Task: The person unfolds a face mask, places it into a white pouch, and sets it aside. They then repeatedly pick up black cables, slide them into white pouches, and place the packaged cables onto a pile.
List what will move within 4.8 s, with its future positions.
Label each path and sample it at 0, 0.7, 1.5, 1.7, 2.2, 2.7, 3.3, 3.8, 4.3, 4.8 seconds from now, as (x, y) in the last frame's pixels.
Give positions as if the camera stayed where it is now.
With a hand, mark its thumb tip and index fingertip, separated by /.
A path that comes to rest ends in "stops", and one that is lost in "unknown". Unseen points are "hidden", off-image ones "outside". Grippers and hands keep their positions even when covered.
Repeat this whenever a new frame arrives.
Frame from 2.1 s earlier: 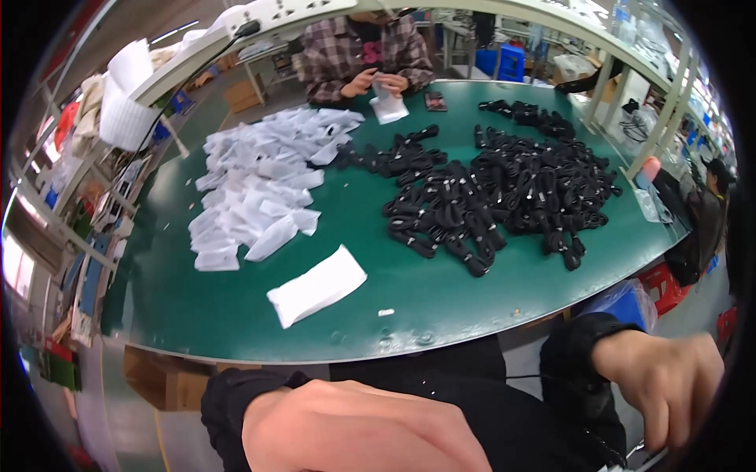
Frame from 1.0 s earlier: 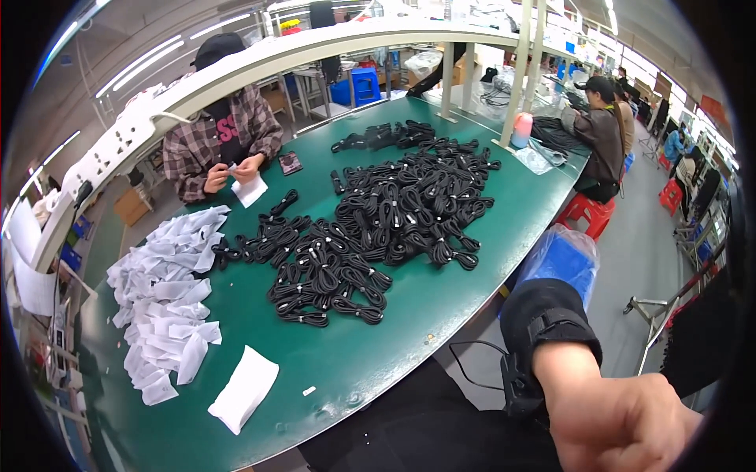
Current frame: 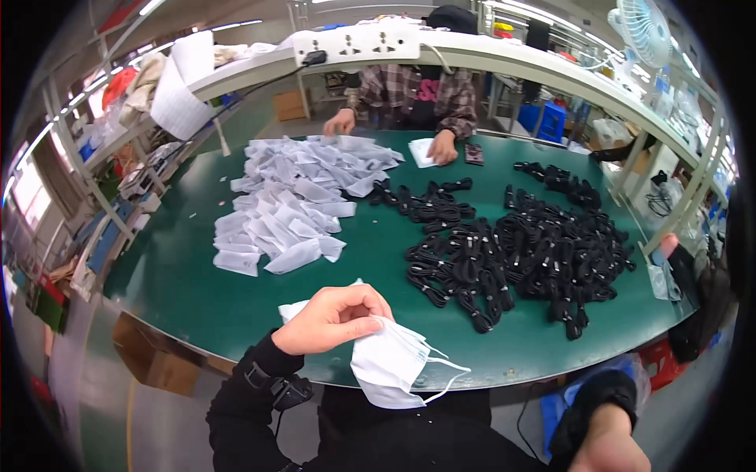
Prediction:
blue and white face mask: (387, 363) (413, 324) (435, 291) (441, 305) (452, 291) (438, 320) (448, 310) (442, 307) (434, 289) (437, 283)
left hand: (376, 326)/(372, 322) (399, 293)/(401, 291) (427, 304)/(421, 277) (419, 278)/(430, 272) (398, 293)/(405, 281) (389, 299)/(383, 297) (390, 293)/(388, 296) (384, 295)/(380, 283) (399, 286)/(399, 265) (389, 269)/(391, 258)
right hand: outside (435, 325)/(425, 314) (450, 284)/(441, 288) (460, 286)/(454, 285) (491, 299)/(488, 289) (479, 339)/(471, 336) (491, 328)/(495, 320) (473, 312)/(479, 292) (477, 272)/(466, 273) (481, 267)/(470, 269)

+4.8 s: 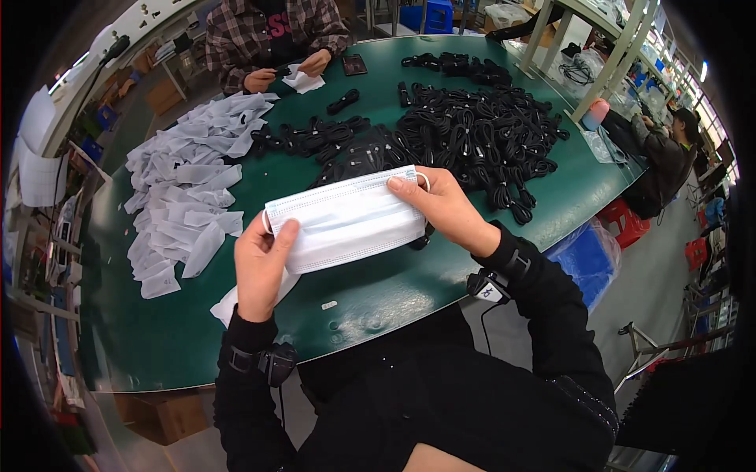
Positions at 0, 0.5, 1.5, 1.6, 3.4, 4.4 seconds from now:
blue and white face mask: (346, 219) (364, 252) (343, 235) (347, 241) hidden (555, 158)
large white packaging bag: (227, 306) (227, 306) (227, 306) (227, 306) (227, 306) (312, 288)
left hand: (286, 225)/(286, 212) (344, 245)/(343, 242) (319, 225)/(320, 210) (324, 228)/(325, 211) (263, 224)/(262, 217) (325, 308)/(311, 259)
right hand: (390, 184)/(380, 189) (371, 213)/(369, 213) (386, 268)/(375, 246) (387, 249)/(381, 220) outside (362, 262)/(353, 249)

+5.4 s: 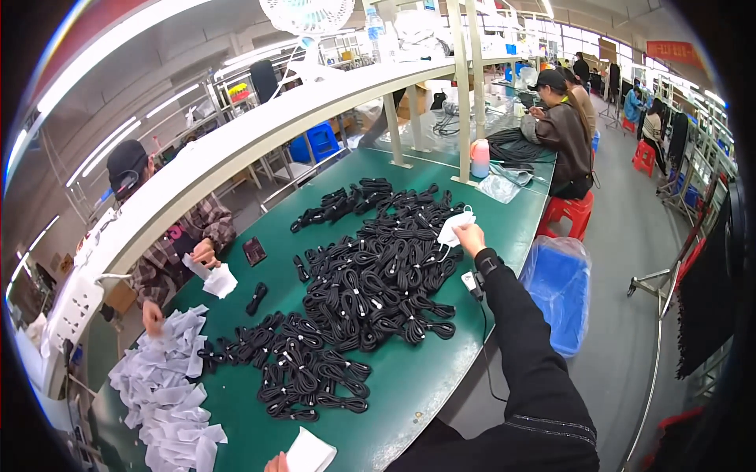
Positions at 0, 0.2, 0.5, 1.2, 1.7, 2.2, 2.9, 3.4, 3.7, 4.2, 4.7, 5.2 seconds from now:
blue and white face mask: (455, 228) (456, 225) (466, 156) (369, 61) hidden hidden hidden hidden hidden hidden hidden hidden
large white packaging bag: (310, 453) (310, 453) (310, 453) (310, 453) (310, 453) (310, 453) (308, 450) (302, 444) (285, 448) (274, 451) (286, 452) (294, 440)
coiled black cable: hidden hidden hidden hidden hidden (353, 366) (356, 387) (341, 403) stops
left hand: outside/(281, 456) outside/(282, 453) outside/(283, 458) outside/(286, 466) outside/(279, 455) outside/(276, 460) outside/(274, 454) (306, 461)/(282, 442) (274, 457)/(287, 442) (266, 457)/(280, 436) (258, 451)/(273, 428) (268, 446)/(265, 430)
right hand: (450, 229)/(454, 231) (446, 222)/(450, 223) (474, 155)/(469, 143) (387, 46)/(382, 39) (391, 78)/(397, 73) (358, 370)/(363, 352) (365, 376)/(369, 371) (342, 437)/(327, 422) (301, 451)/(302, 445) (294, 458)/(295, 449) (279, 455)/(274, 454) (304, 442)/(297, 425)

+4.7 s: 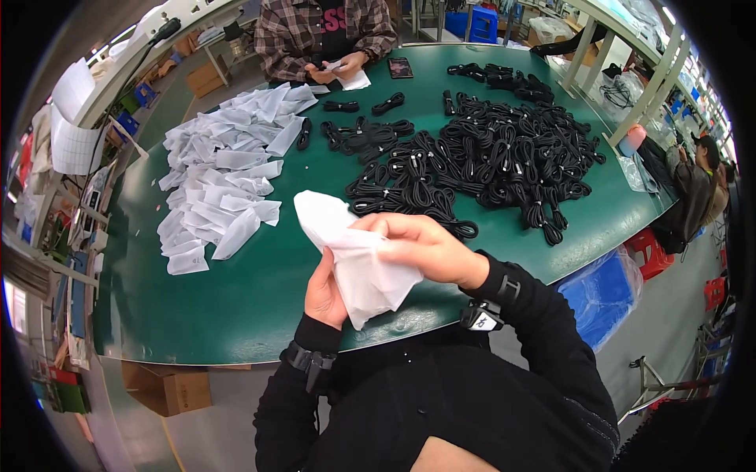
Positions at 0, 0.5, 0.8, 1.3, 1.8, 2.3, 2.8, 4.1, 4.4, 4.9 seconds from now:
large white packaging bag: (357, 260) (362, 253) (361, 250) (346, 254) (350, 252) (345, 238) (343, 250) (261, 283) stops
stack of white pouches: hidden hidden hidden hidden hidden hidden hidden (375, 288) (360, 270) (366, 280)
left hand: (318, 247)/(347, 230) (336, 245)/(337, 227) (335, 247)/(334, 226) (342, 261)/(327, 238) (328, 251)/(332, 248) (325, 248)/(326, 239) (330, 258)/(332, 238) (346, 274)/(351, 261) (334, 284)/(331, 267) (353, 317)/(349, 265)
right hand: (377, 251)/(367, 250) (381, 258)/(380, 238) (368, 259)/(369, 235) (359, 244)/(353, 234) (374, 242)/(374, 235) (366, 247)/(368, 244) (356, 259)/(351, 246) (380, 288)/(371, 276) (403, 272)/(396, 256) (399, 294)/(385, 266)

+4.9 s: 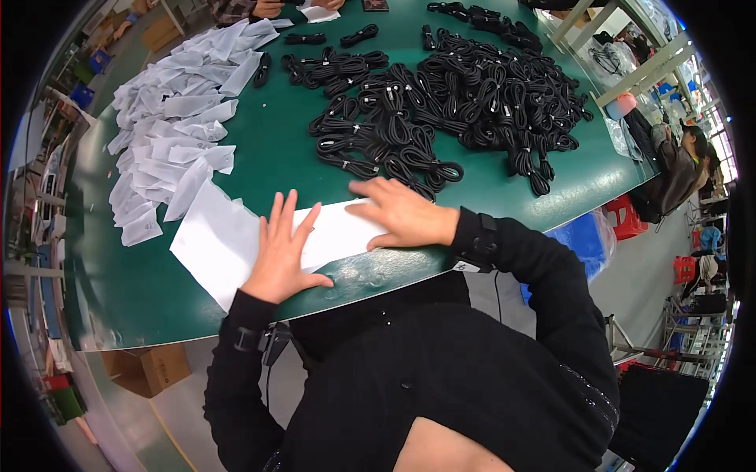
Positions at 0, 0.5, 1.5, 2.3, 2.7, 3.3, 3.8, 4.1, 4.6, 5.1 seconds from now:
coiled black cable: (439, 171) (441, 168) (423, 193) (408, 187) (399, 210) (405, 220) (410, 172) hidden hidden hidden
small white pouch: hidden hidden hidden hidden (338, 231) (362, 224) (359, 190) (254, 144) (216, 135) (216, 135)
coiled black cable: hidden hidden hidden (469, 174) (469, 174) (469, 174) (469, 174) (469, 174) (460, 167) (455, 189)
left hand: (321, 273)/(313, 214) (337, 258)/(326, 215) (337, 239)/(337, 231) (361, 251)/(361, 241) (351, 234)/(348, 231) (356, 235)/(357, 228) (328, 170)/(331, 173) (208, 123)/(221, 117) (228, 164)/(228, 154) (361, 236)/(357, 230)
right hand: (371, 244)/(354, 213) (410, 199)/(409, 175) (423, 193)/(402, 175) (404, 207)/(403, 182) (400, 229)/(390, 198) (382, 237)/(383, 224) (390, 201)/(395, 164) (461, 90)/(478, 78) (456, 171)/(457, 147) (459, 199)/(463, 184)

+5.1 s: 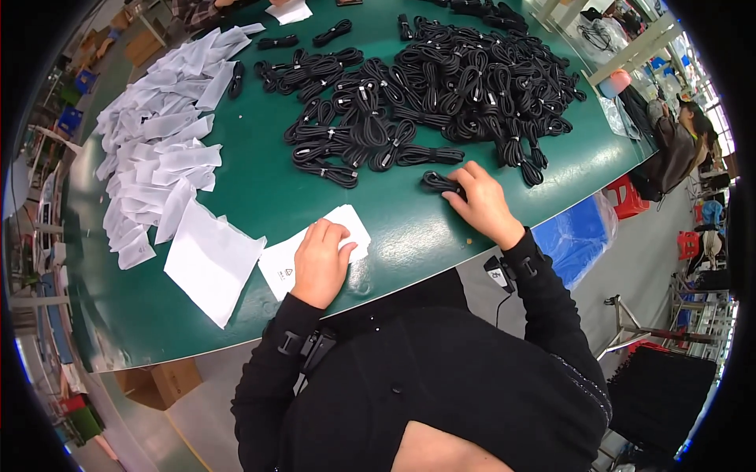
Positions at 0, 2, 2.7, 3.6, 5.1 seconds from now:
coiled black cable: (444, 184) (350, 219) hidden hidden hidden
small white pouch: hidden (322, 230) hidden hidden (206, 158)
coiled black cable: (429, 155) (429, 155) (429, 155) (401, 157) (373, 208)
left hand: (348, 241)/(343, 236) (313, 221)/(310, 215) (290, 198)/(310, 185) (326, 259)/(321, 209) (326, 255)/(320, 241)
right hand: (449, 194)/(452, 179) (338, 234)/(342, 214) (318, 241)/(306, 211) (410, 164)/(413, 157) (390, 221)/(370, 193)

